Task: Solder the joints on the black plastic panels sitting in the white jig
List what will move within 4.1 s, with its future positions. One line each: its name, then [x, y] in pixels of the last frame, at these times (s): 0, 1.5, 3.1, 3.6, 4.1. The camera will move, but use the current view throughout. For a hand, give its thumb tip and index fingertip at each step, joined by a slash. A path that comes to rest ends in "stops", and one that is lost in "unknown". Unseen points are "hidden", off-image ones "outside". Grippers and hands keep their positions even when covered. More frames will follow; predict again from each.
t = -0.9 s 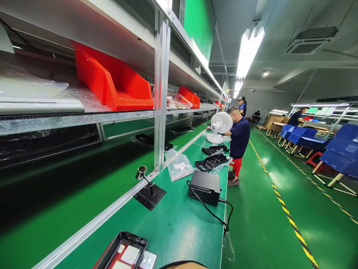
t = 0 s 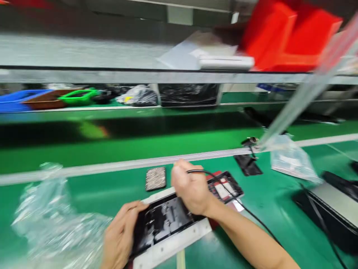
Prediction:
yellow-handled corded soldering iron: [181, 182] [200, 181] hidden hidden [191, 189]
right hand: [175, 170]/[174, 179] [201, 153]/[204, 172] unknown

